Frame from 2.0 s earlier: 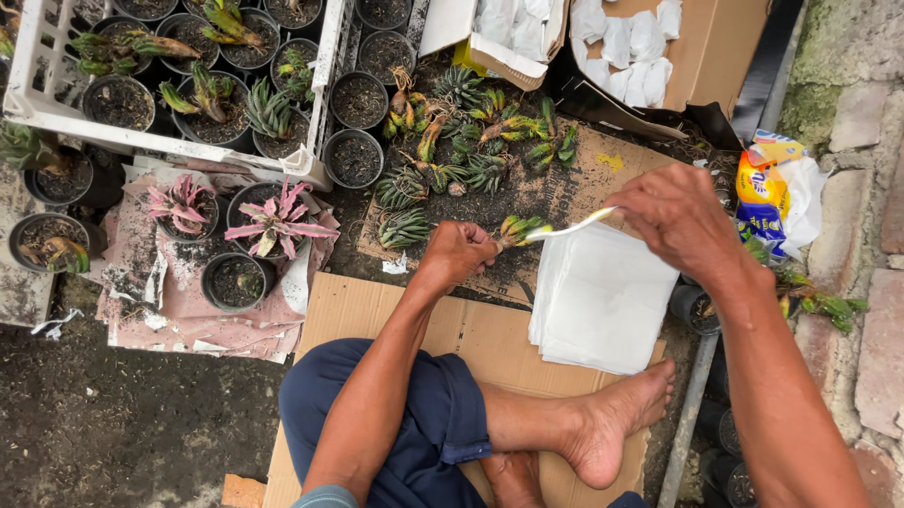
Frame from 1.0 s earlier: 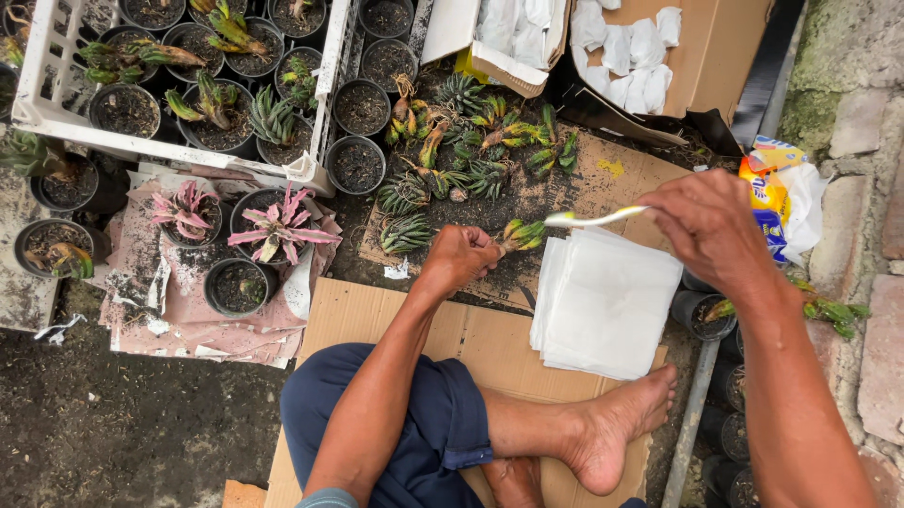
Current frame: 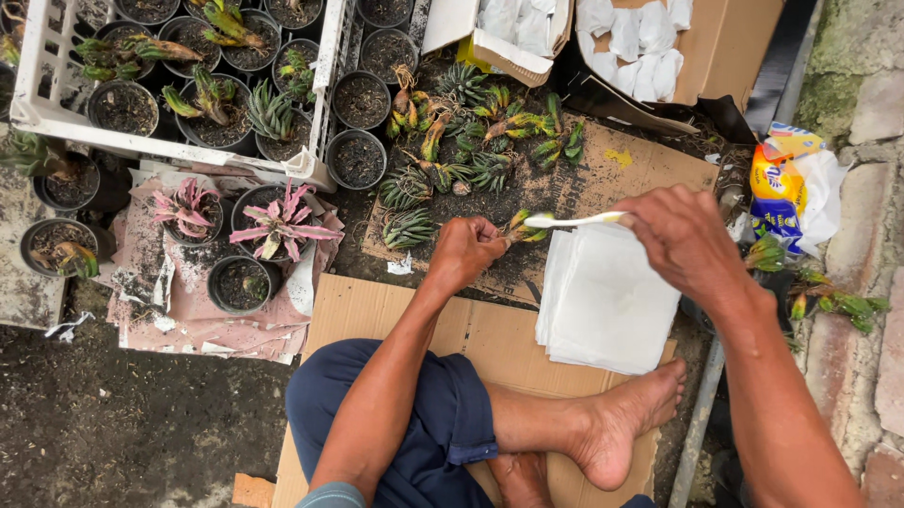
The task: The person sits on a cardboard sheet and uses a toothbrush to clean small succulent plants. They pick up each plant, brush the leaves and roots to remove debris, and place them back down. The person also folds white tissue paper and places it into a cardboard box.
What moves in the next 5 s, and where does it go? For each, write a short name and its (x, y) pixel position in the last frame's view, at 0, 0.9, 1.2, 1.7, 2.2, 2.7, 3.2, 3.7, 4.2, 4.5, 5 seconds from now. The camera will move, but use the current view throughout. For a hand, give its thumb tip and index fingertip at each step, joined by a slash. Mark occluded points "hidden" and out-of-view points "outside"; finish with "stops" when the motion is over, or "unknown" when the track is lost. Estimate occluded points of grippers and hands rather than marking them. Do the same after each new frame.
white and yellow toothbrush: (593, 219) (600, 210) (592, 218) (588, 221) (587, 206) (577, 220) (584, 218) (598, 208) (575, 230) (584, 219) (610, 221)
small green-yellow succulent: (523, 230) (516, 225) (517, 224) (515, 224) (519, 226) (519, 230) (516, 227) (514, 219) (522, 215) (517, 216) (517, 208)
right hand: (624, 224)/(615, 212) (638, 219)/(621, 203) (625, 230)/(613, 212) (621, 232)/(613, 212) (617, 215)/(607, 201) (600, 226)/(594, 211) (612, 221)/(600, 207) (628, 220)/(624, 202) (606, 234)/(593, 220) (625, 229)/(604, 214) (641, 233)/(635, 221)

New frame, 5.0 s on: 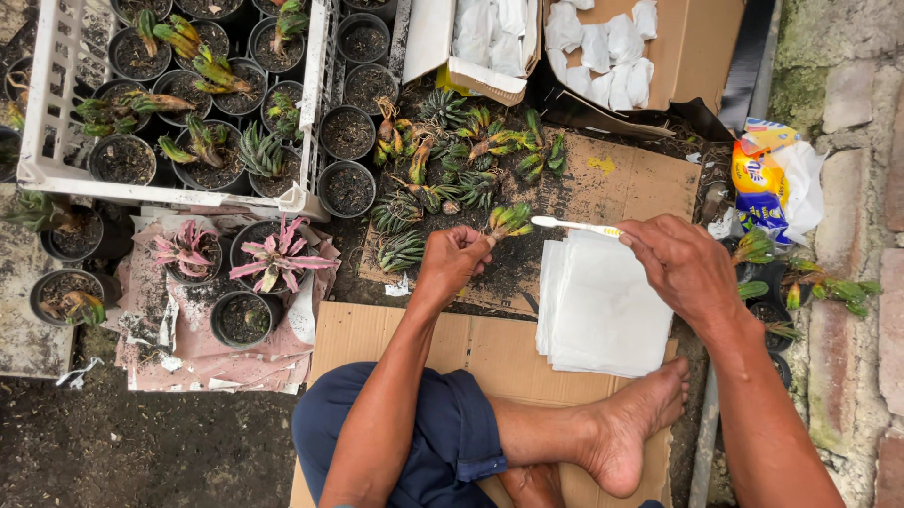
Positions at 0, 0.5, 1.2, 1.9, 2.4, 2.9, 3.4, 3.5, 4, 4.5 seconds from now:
white and yellow toothbrush: (595, 229) (569, 234) (604, 203) (553, 251) (586, 219) (554, 236) (550, 247) (586, 220) (612, 267) (670, 280)
small green-yellow succulent: (506, 223) (511, 223) (509, 226) (507, 213) (505, 212) (508, 207) (505, 212) (504, 222) (492, 252) (527, 269)
left hand: (491, 243)/(489, 249) (496, 248)/(491, 254) (491, 245)/(485, 254) (493, 238)/(490, 243) (491, 234)/(495, 241) (492, 234)/(498, 241) (491, 241)/(496, 246) (490, 245)/(495, 251) (483, 284)/(489, 286) (511, 304)/(521, 306)
right hand: (626, 238)/(618, 227) (602, 239)/(594, 230) (634, 219)/(627, 208) (585, 266)/(575, 252) (612, 248)/(611, 225) (580, 258)/(577, 242) (578, 261)/(577, 245) (608, 250)/(608, 236) (629, 311)/(613, 295) (675, 327)/(654, 310)

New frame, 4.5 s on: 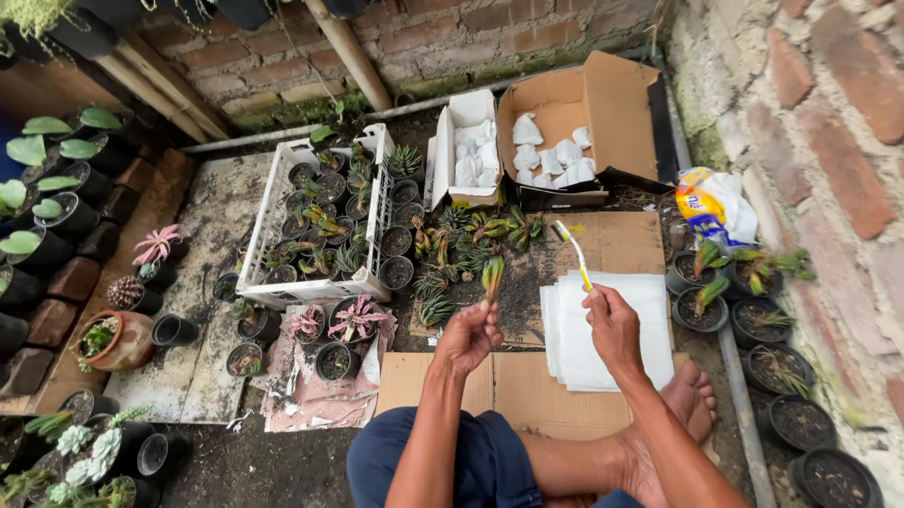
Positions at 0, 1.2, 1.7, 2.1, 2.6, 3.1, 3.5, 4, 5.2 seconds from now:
white and yellow toothbrush: (582, 262) (535, 257) (522, 275) (541, 264) (525, 275) (523, 272) (548, 256) (549, 258) (540, 269)
small green-yellow succulent: (492, 278) (498, 262) (498, 262) (498, 266) (496, 265) (497, 267) (499, 269) (502, 265) (496, 258)
left hand: (487, 304)/(495, 305) (491, 278)/(499, 281) (494, 281)/(498, 286) (496, 281)/(499, 286) (498, 285)/(495, 290) (499, 285)/(497, 291) (500, 286)/(497, 293) (501, 283)/(498, 289) (495, 276)/(492, 281)
right hand: (596, 294)/(585, 289) (550, 266)/(549, 257) (540, 282)/(538, 274) (555, 275)/(554, 266) (542, 283)/(540, 274) (544, 278)/(540, 269) (565, 267)/(563, 258) (563, 270)/(562, 262) (560, 277)/(555, 271)

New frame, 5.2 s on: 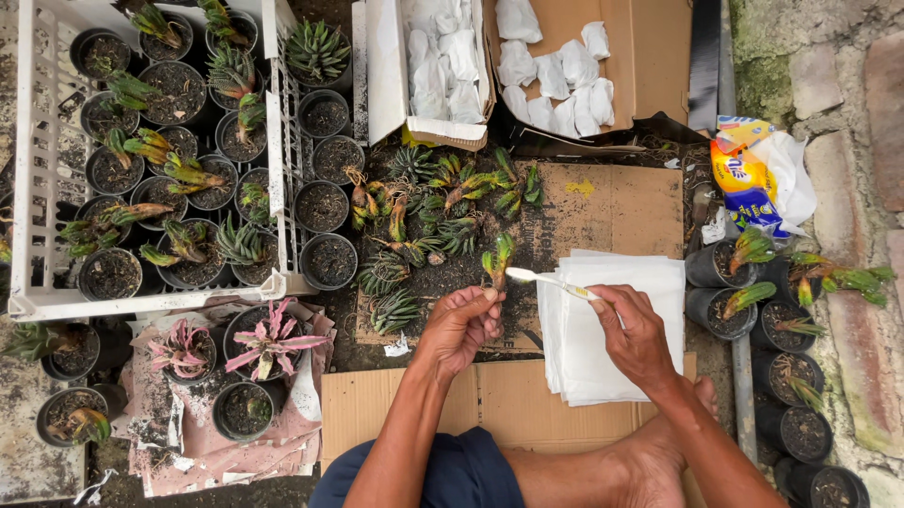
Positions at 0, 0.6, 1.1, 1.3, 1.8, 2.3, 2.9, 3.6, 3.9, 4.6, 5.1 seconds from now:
white and yellow toothbrush: (565, 285) (579, 274) (571, 274) (589, 271) (566, 267) (572, 258) (582, 247) (579, 257) (578, 272) (589, 256) (607, 210)
small green-yellow succulent: (497, 262) (503, 268) (500, 270) (501, 270) (509, 276) (505, 278) (504, 276) (504, 276) (507, 276) (510, 277) (495, 262)
left hand: (497, 291)/(494, 299) (501, 297)/(495, 305) (494, 299)/(490, 307) (493, 299)/(490, 307) (495, 301)/(489, 314) (495, 302)/(489, 312) (492, 298)/(484, 312) (494, 299)/(485, 314) (495, 300)/(487, 314) (494, 300)/(480, 316) (483, 286)/(460, 304)
right hand: (597, 302)/(589, 291) (611, 290)/(604, 279) (603, 288)/(598, 273) (626, 281)/(620, 267) (611, 253)/(595, 249) (624, 244)/(605, 245) (633, 242)/(617, 237) (631, 245)/(611, 249) (625, 258)/(608, 254) (633, 235)/(619, 233) (667, 189)/(645, 177)

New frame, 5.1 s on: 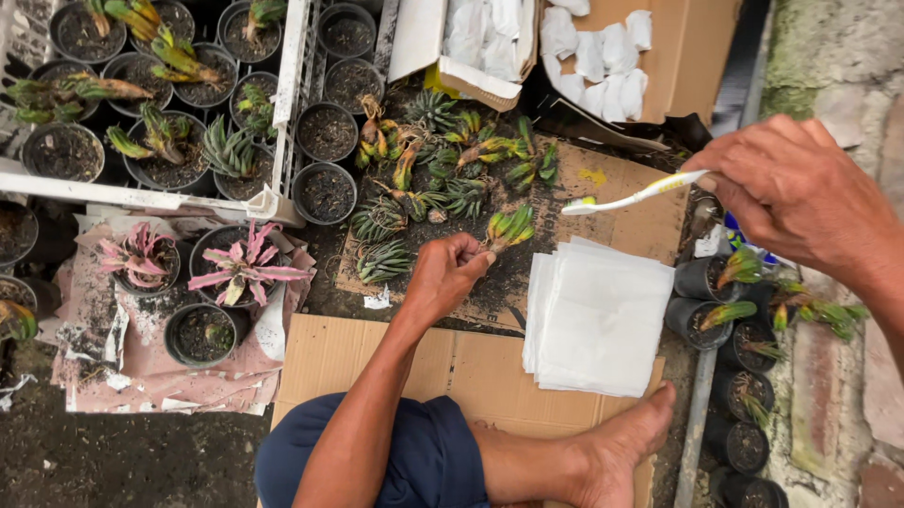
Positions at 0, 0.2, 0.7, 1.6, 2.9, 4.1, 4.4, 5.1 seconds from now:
white and yellow toothbrush: (643, 195) (628, 203) (592, 230) (590, 229) (594, 232) (616, 227) (586, 243) (600, 231)
small green-yellow succulent: (507, 230) (506, 225) (518, 232) (517, 236) (523, 239) (526, 238) (527, 235) (521, 238)
left hand: (489, 253)/(462, 266) (488, 249)/(461, 262) (498, 253)/(489, 263) (498, 259)/(484, 269) (504, 262)/(493, 266) (502, 259)/(491, 261) stops
right hand: (712, 183)/(692, 167) (694, 199)/(671, 178) (647, 209)/(628, 206) (651, 212)/(623, 207) (650, 220)/(625, 212) (670, 236)/(651, 219) (641, 248)/(619, 233) (654, 248)/(635, 226)

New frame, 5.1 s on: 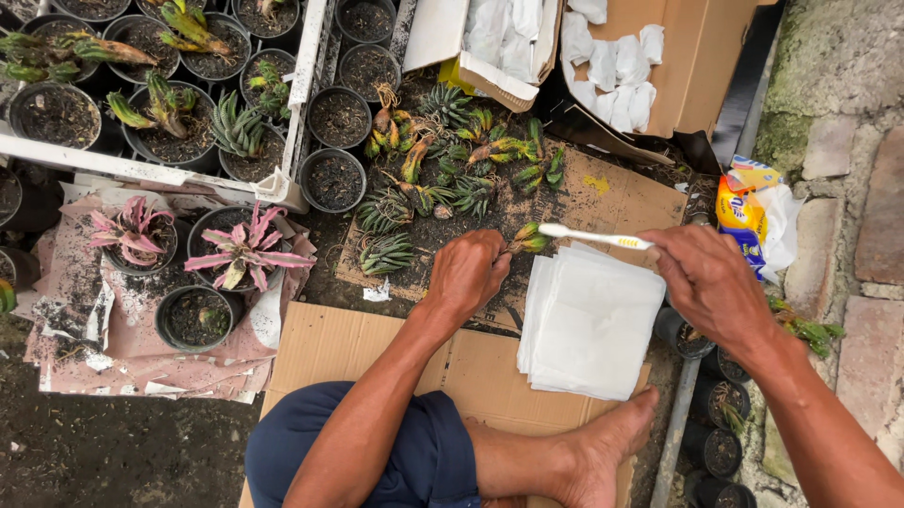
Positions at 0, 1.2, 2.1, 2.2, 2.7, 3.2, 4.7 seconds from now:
white and yellow toothbrush: (607, 238) (615, 242) (590, 265) (599, 255) (612, 238) (578, 266) (586, 249)
small green-yellow succulent: (527, 240) (530, 236) (537, 234) (531, 232) (537, 236) (536, 242) (547, 252)
left hand: (503, 258)/(491, 261) (501, 256)/(498, 251) (515, 243)/(509, 256) (514, 245)/(507, 257) (516, 246)/(514, 254) (518, 248)/(513, 256) (534, 260)/(526, 265)
right hand: (659, 259)/(642, 237) (656, 259)/(646, 241) (628, 279)/(613, 263) (641, 272)/(622, 255) (644, 263)/(639, 248) (604, 291)/(599, 276) (627, 280)/(605, 262)

